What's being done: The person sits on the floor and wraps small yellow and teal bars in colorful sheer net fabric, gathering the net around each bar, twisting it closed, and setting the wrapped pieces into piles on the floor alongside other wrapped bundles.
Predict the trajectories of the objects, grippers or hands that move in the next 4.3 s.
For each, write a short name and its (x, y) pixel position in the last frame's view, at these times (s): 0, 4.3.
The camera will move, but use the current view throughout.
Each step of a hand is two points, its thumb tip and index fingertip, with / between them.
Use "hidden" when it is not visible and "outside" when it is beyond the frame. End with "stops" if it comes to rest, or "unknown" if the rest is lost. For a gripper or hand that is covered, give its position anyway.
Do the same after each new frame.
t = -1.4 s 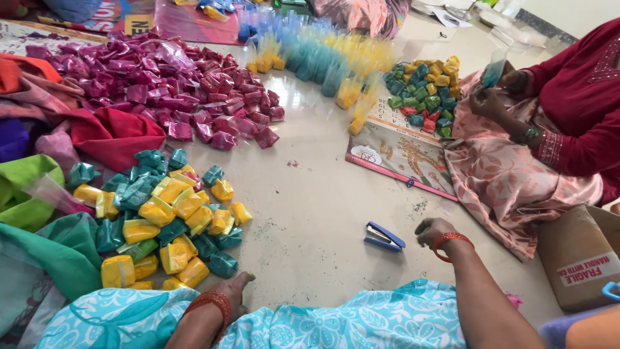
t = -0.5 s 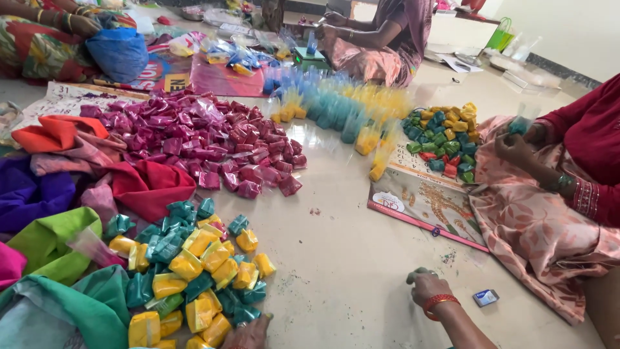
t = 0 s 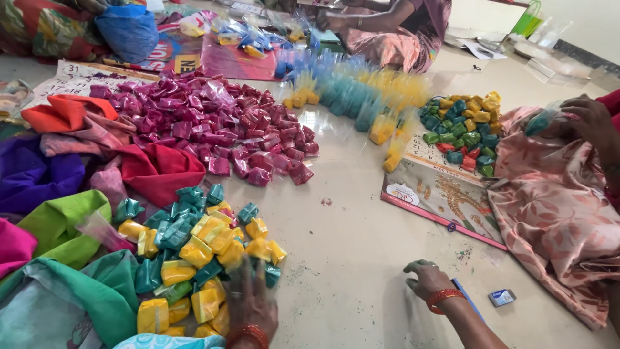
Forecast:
right hand: (409, 283)/(406, 274) (354, 115)/(355, 86)

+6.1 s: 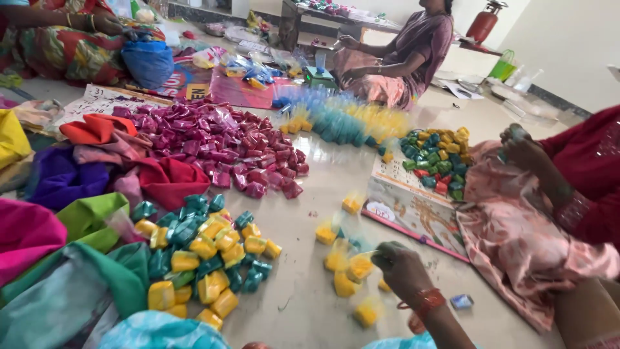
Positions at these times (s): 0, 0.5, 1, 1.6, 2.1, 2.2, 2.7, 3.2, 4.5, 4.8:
yellow packet in clear wrap: (345, 284) (345, 284) (345, 284) outside outside outside outside outside outside outside
yellow packet in clear wrap: (360, 267) outside stops
right hand: (377, 260)/(378, 254) (379, 285)/(375, 277) (344, 344)/(347, 335) outside outside outside outside outside outside outside

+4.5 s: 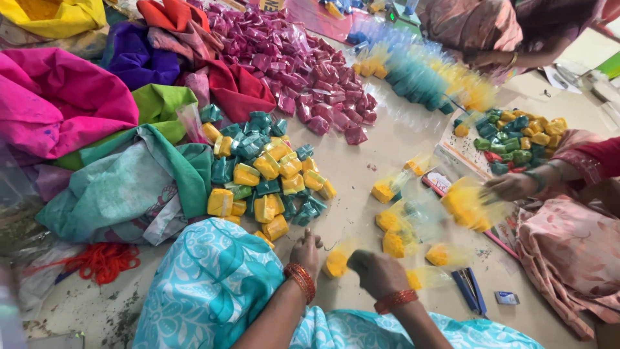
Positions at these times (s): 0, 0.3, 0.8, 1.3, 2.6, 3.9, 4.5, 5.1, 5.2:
yellow packet in clear wrap: (336, 263) (346, 265) (350, 266) (367, 280) (355, 277) (347, 266) (346, 270) (339, 260) (338, 257)
left hand: (306, 228)/(319, 238) (337, 230)/(356, 236) (351, 243)/(362, 242) (365, 262)/(372, 258) (352, 246)/(361, 245) (346, 246)/(350, 243) (357, 257)/(354, 252) (342, 250)/(335, 246) (341, 247)/(335, 243)
right hand: (351, 267)/(352, 267) (377, 240)/(378, 238) (386, 251)/(380, 237) (382, 249)/(382, 239) (371, 261)/(373, 242) (371, 266)/(372, 262) (360, 263)/(364, 259) (350, 260)/(356, 250) (347, 261)/(353, 253)

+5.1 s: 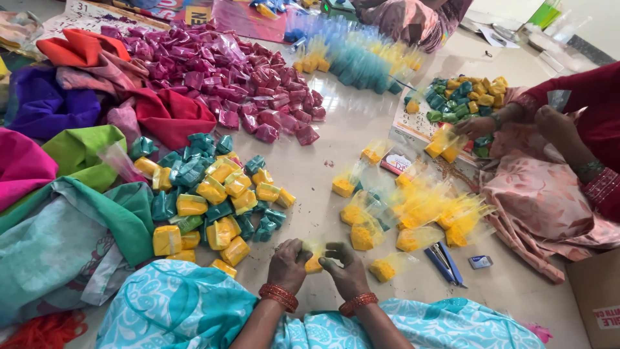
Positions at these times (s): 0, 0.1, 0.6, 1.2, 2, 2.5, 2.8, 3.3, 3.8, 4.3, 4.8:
yellow packet in clear wrap: (313, 262) (312, 259) (314, 265) (320, 259) (318, 263) (319, 267) (315, 271) stops
left hand: (309, 253)/(302, 251) (308, 251)/(301, 248) (316, 256)/(311, 253) (319, 265)/(310, 257) (314, 260)/(306, 254) (314, 261)/(308, 255) (308, 262)/(307, 257) (312, 272)/(307, 264) (302, 270)/(305, 263) (309, 271)/(306, 265) (303, 270)/(305, 265)
right hand: (320, 261)/(325, 250) (318, 263)/(323, 253) (322, 257)/(327, 245) (329, 252)/(329, 250) (326, 255)/(329, 254) (325, 262)/(328, 256) (321, 267)/(327, 256) (321, 272)/(328, 264) stops

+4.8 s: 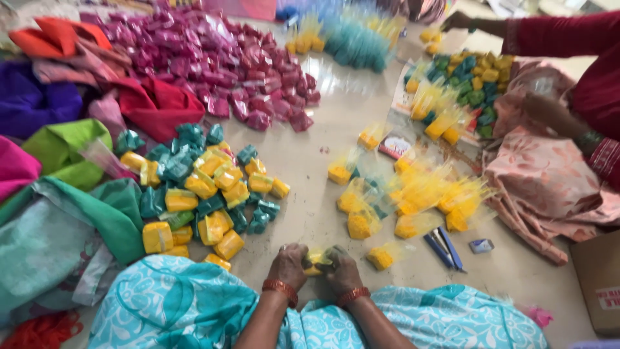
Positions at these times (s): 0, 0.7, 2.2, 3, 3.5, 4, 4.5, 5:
left hand: (303, 261)/(305, 257) (312, 250)/(310, 247) (311, 254)/(309, 242) (302, 256)/(311, 250) (308, 254)/(308, 243) (306, 254)/(311, 254) (311, 257)/(314, 253) (314, 262)/(312, 255)
right hand: (319, 263)/(326, 256) (324, 253)/(325, 254) (324, 255)/(323, 240) (329, 255)/(327, 251) (324, 259)/(323, 246) (328, 257)/(327, 251) (329, 260)/(322, 256) (325, 263)/(326, 259)

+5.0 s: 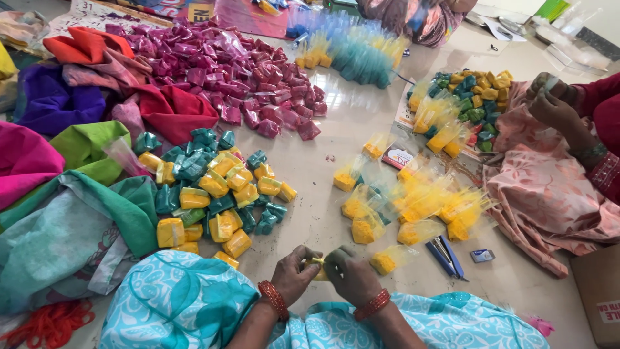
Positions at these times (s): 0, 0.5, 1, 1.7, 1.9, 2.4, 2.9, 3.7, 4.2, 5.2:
blue stapler: (445, 257) (437, 251) (456, 225) (321, 260) (320, 262) (345, 285) (362, 295) stops
yellow packet in clear wrap: (319, 269) (311, 262) (311, 260) (311, 263) (311, 266) (270, 218) (157, 147) stops
yellow packet in clear wrap: (364, 231) (364, 231) (364, 231) (364, 231) (364, 231) (364, 231) (364, 231) (333, 234) (335, 245) (331, 254)
left hand: (318, 265)/(316, 259) (306, 258)/(307, 253) (307, 260)/(305, 256) (311, 268)/(311, 264) (311, 270)/(311, 264) (263, 229)/(254, 222) (303, 256)/(290, 236) (266, 241)/(282, 239) (271, 243)/(286, 245) (270, 242)/(286, 245)
right hand: (329, 266)/(330, 262) (439, 246)/(452, 247) (456, 205)/(459, 210) (322, 274)/(318, 247) (323, 272)/(322, 256) (343, 290)/(341, 271) (389, 256)/(395, 240) (356, 236)/(348, 231) (355, 234)/(348, 230) (334, 265)/(341, 252)

